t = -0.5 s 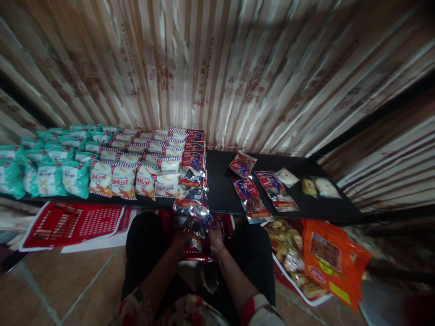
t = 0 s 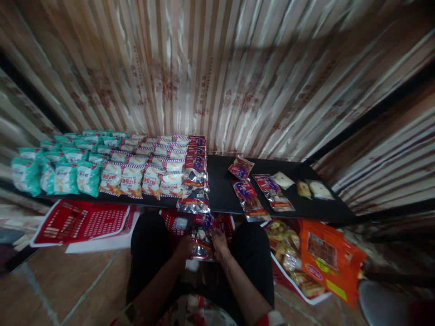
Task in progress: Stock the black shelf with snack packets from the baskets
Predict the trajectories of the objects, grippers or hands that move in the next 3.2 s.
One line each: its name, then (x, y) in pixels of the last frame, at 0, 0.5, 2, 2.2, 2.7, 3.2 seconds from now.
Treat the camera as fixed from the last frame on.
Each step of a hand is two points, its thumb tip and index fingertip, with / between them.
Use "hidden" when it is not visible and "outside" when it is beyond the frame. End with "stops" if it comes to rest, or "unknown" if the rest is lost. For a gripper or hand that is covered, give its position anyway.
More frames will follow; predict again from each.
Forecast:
red and silver foil snack packet: (203, 237) (212, 241) (224, 223) (221, 213) (212, 191) (208, 176)
right hand: (208, 229)/(211, 229) (220, 237)/(219, 238) (235, 224)/(234, 219) (230, 217)/(234, 210) (222, 197)/(224, 190) (217, 181)/(218, 176)

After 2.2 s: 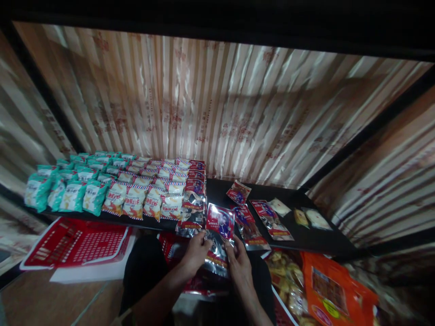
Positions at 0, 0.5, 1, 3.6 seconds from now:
red and silver foil snack packet: (218, 238) (210, 215) (207, 200) (199, 168)
left hand: (214, 240)/(212, 241) (206, 223)/(203, 214) (203, 210)/(197, 198) (203, 173)/(204, 174)
right hand: (227, 243)/(231, 236) (219, 222)/(221, 214) (215, 205)/(216, 200) (204, 171)/(203, 170)

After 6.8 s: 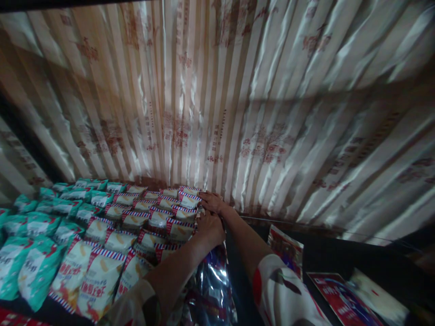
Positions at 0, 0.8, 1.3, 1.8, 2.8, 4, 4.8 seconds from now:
right hand: (201, 202)/(196, 197) (226, 205)/(221, 201) (237, 227)/(228, 221) (251, 269)/(241, 254) outside outside outside

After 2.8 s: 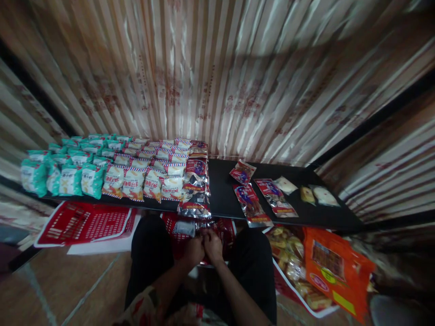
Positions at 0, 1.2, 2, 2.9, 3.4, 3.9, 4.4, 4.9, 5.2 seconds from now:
red and silver foil snack packet: hidden (207, 237) (210, 239) (229, 231) (229, 219) (226, 209) (220, 193) (215, 175) (212, 164)
left hand: (202, 245)/(207, 245) (199, 242)/(201, 232) (203, 238)/(205, 235) (218, 228)/(219, 230) (218, 216)/(218, 217) (214, 212)/(212, 202) (210, 209)/(211, 195) (205, 191)/(208, 182) (207, 181)/(206, 171)
right hand: (208, 234)/(203, 234) (215, 236)/(209, 230) (218, 229)/(213, 217) (242, 224)/(240, 218) (236, 222)/(232, 219) unknown

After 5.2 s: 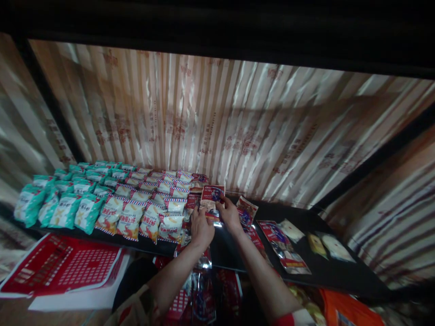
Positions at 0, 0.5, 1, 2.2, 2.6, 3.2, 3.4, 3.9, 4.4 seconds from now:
red and silver foil snack packet: (211, 203) (205, 192) (202, 187) (199, 184) stops
left hand: (207, 221)/(205, 210) (209, 213)/(204, 197) (204, 201)/(201, 191) (202, 197)/(200, 191) (202, 198)/(199, 192) (202, 199)/(201, 194) (202, 199)/(201, 194) (201, 202)/(200, 195) (202, 204)/(200, 196)
right hand: (218, 202)/(218, 196) (211, 191)/(211, 186) (208, 185)/(207, 182) (204, 185)/(203, 182) (203, 185)/(203, 183) (201, 186)/(198, 184) (197, 185)/(198, 184) (194, 188)/(198, 181) (194, 188)/(198, 181)

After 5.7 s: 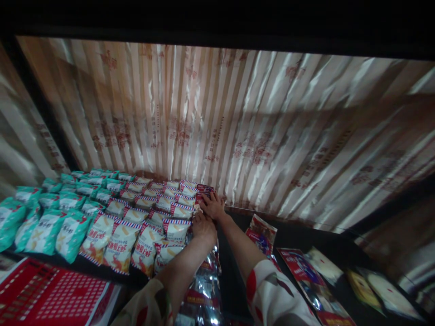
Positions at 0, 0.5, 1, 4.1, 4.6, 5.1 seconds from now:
left hand: (210, 229)/(205, 216) (213, 229)/(210, 217) (228, 254)/(226, 242) outside outside outside

